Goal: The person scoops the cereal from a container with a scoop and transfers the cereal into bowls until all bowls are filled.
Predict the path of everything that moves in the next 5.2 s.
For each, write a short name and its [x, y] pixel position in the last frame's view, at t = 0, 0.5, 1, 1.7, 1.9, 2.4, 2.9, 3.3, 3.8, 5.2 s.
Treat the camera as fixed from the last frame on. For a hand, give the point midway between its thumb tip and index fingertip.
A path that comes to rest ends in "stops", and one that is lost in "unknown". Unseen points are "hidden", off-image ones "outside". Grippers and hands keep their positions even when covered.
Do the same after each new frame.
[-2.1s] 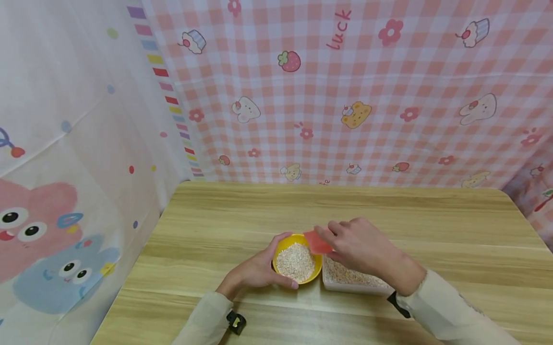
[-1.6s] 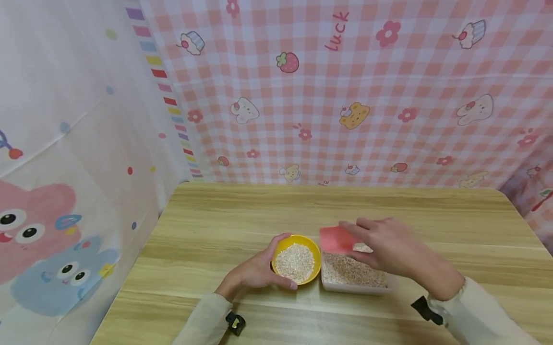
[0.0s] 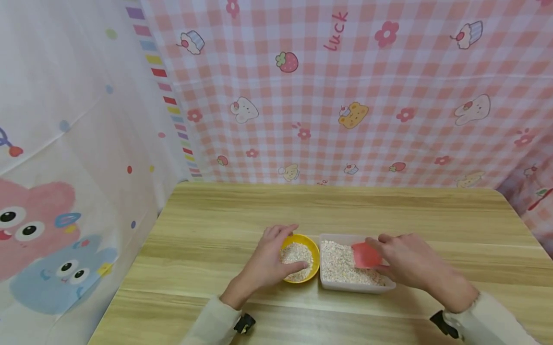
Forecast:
pink plastic scoop: [370, 255] [366, 255] [365, 255] [363, 260] [362, 262] [357, 264] [355, 265] [358, 263] [358, 262] [358, 258]
left hand: [301, 242] [321, 254] stops
right hand: [364, 254] [360, 253] [359, 251] [356, 255] [355, 258] [349, 261] [348, 261] [354, 258] [355, 257] [356, 253]

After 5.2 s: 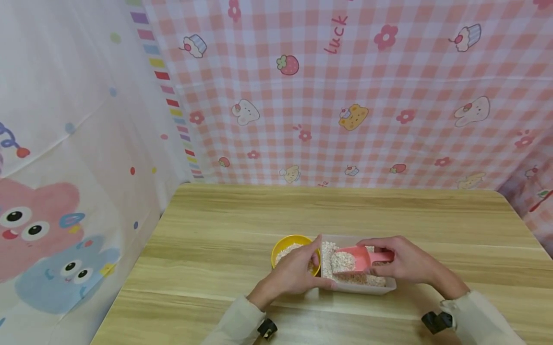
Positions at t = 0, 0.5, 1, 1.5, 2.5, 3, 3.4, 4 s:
pink plastic scoop: [359, 259] [358, 259] [358, 259] [359, 259] [358, 259] [358, 259] [359, 256] [353, 247]
left hand: [326, 253] [318, 250] [296, 240] [283, 244] [288, 253] [289, 253] unknown

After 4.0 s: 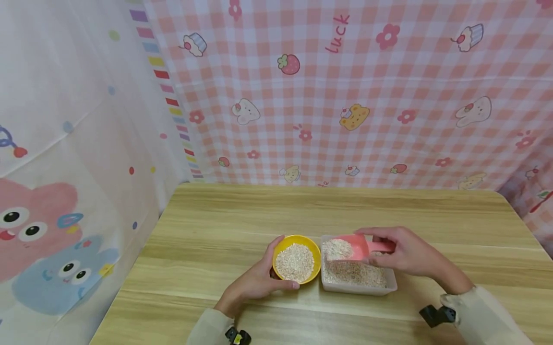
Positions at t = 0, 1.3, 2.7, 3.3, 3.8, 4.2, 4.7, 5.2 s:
pink plastic scoop: [354, 247] [328, 248] [324, 249] [321, 250] [322, 250] [332, 245] [358, 249] [369, 260]
right hand: [355, 244] [327, 243] [320, 246] [318, 247] [320, 247] [332, 243] [356, 247] [365, 254]

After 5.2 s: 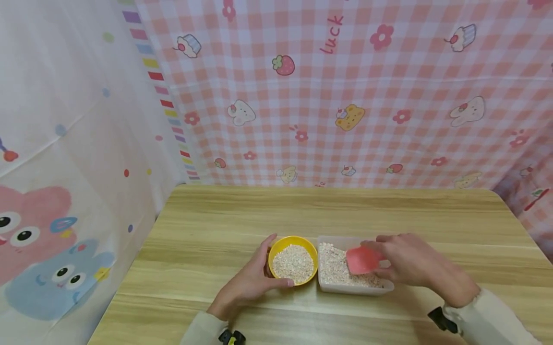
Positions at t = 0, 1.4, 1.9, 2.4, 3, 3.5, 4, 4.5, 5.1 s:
pink plastic scoop: [365, 260] [359, 269] [354, 271] [351, 265] [347, 261] [347, 261] [350, 262] stops
left hand: [283, 251] [322, 256] stops
right hand: [361, 255] [355, 265] [350, 269] [347, 258] [336, 255] [341, 254] [346, 255] stops

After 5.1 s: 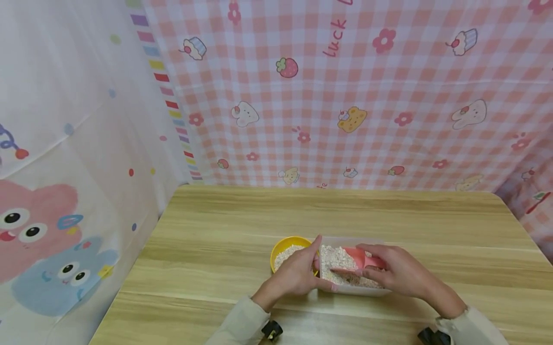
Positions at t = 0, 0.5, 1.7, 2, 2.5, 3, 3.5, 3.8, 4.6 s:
pink plastic scoop: [355, 261] [355, 259] [356, 258] [357, 257] [358, 255] [361, 251] [346, 244] [330, 245] [316, 246]
left hand: [325, 255] [324, 255] [284, 241] [287, 251] [289, 254] unknown
right hand: [352, 255] [353, 255] [354, 255] [354, 254] [357, 251] [362, 248] [346, 241] [330, 242] [315, 241]

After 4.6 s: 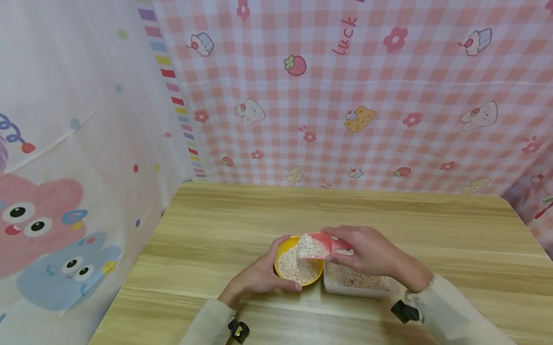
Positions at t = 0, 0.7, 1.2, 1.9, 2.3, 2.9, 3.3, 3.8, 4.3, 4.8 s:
pink plastic scoop: [321, 246] [315, 248] [316, 248] [315, 253] [316, 255] [317, 255] [321, 252] [335, 247] [351, 250] [366, 262]
right hand: [320, 242] [315, 243] [314, 244] [312, 250] [311, 252] [314, 252] [320, 250] [333, 246] [349, 248] [361, 258]

